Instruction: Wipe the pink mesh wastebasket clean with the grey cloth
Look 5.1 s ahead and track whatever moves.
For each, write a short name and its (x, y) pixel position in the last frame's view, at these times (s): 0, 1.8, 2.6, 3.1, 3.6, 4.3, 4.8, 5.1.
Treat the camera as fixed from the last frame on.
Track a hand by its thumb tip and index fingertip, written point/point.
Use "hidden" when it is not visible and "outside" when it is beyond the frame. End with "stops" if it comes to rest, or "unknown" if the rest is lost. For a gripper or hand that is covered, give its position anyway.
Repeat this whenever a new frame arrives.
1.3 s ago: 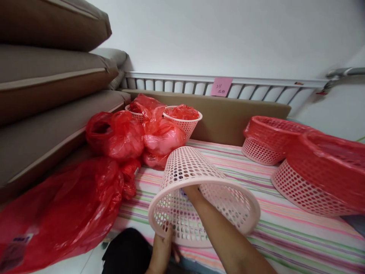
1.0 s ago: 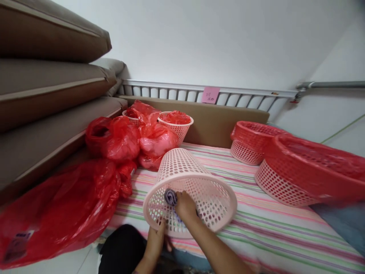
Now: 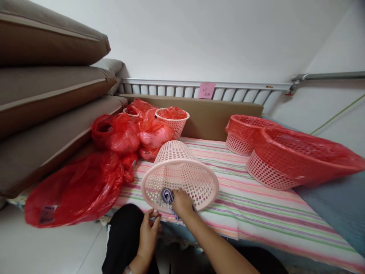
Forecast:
left hand: (160, 215)/(155, 210) (99, 259)/(97, 249) (174, 209)/(177, 213) (164, 212)/(166, 214) (110, 240)/(106, 230) (162, 219)/(164, 213) (158, 196)/(157, 190) (157, 198)/(157, 192)

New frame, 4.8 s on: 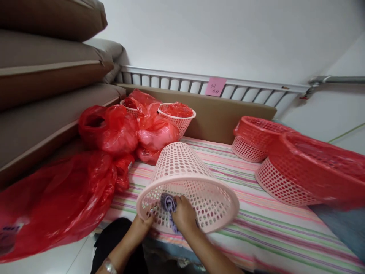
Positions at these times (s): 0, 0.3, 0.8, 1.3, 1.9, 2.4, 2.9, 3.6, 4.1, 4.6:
grey-purple cloth: (169, 205) (167, 210) (163, 220) (169, 195) (167, 194) (166, 192) (170, 188) (175, 183) (167, 185) (172, 184)
left hand: (157, 211)/(156, 201) (157, 212)/(156, 202) (157, 208)/(156, 200) (165, 222)/(162, 207) (154, 209)/(154, 202) (160, 211)/(160, 204) (157, 211)/(156, 200) (161, 211)/(161, 204) (157, 206)/(157, 201) (157, 209)/(158, 204)

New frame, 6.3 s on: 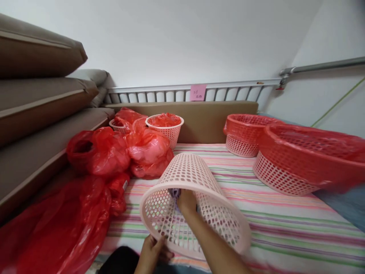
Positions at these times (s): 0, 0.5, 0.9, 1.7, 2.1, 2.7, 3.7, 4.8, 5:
empty pink mesh wastebasket: (193, 207) (191, 204) (187, 203) (183, 204) (181, 202) (183, 202) (184, 200) (185, 203) (182, 201)
grey-purple cloth: (176, 195) (176, 187) (163, 223) (174, 191) (160, 227) (171, 190) (180, 231) (174, 197) (173, 193)
left hand: (166, 231)/(165, 240) (168, 230)/(169, 240) (170, 237)/(170, 242) (156, 224)/(159, 248) (156, 226)/(162, 252) (159, 225)/(165, 248) (159, 230)/(160, 243) (155, 233)/(157, 233) (153, 228)/(156, 229)
right hand: (181, 192)/(179, 185) (177, 186)/(176, 181) (172, 227)/(166, 212) (173, 179)/(173, 173) (166, 229)/(161, 217) (170, 176)/(168, 172) (188, 236)/(180, 221) unknown

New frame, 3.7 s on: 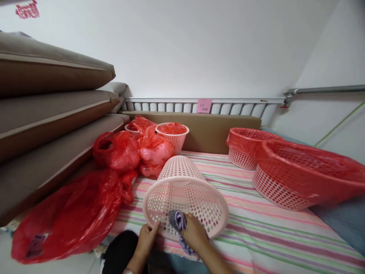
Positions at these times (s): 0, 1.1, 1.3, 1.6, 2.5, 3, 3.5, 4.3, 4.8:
grey-purple cloth: (179, 224) (175, 196) (175, 193) (164, 215) (166, 199) (168, 192) (163, 202) (164, 207) (168, 222)
left hand: (161, 218)/(160, 231) (158, 221)/(158, 223) (156, 216)/(158, 220) (157, 217)/(158, 222) (160, 222)/(162, 232) (151, 217)/(150, 216) (151, 215)/(152, 221) (162, 223)/(163, 230) (162, 224)/(161, 222)

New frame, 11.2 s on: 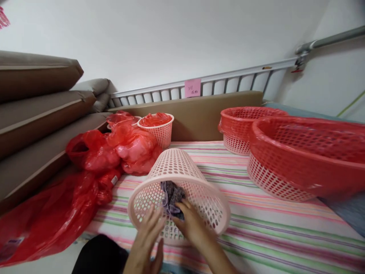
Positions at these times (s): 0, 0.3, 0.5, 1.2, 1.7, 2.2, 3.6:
empty pink mesh wastebasket: (177, 197) (177, 197) (171, 197) (149, 201) (152, 200) (155, 198) (150, 201)
grey-purple cloth: (172, 198) (179, 200) (179, 198) (160, 193) (169, 215) (169, 211) (161, 190)
left hand: (157, 232)/(160, 212) (182, 203)/(172, 184) (180, 204)/(177, 192) (155, 196)/(162, 186) (159, 230)/(170, 212) (160, 219)/(171, 208) (158, 197)/(163, 191)
right hand: (176, 218)/(175, 204) (206, 253)/(207, 263) (208, 231)/(205, 222) (180, 215)/(179, 209) (181, 216)/(181, 210) (181, 215)/(183, 207) (179, 209)/(177, 204)

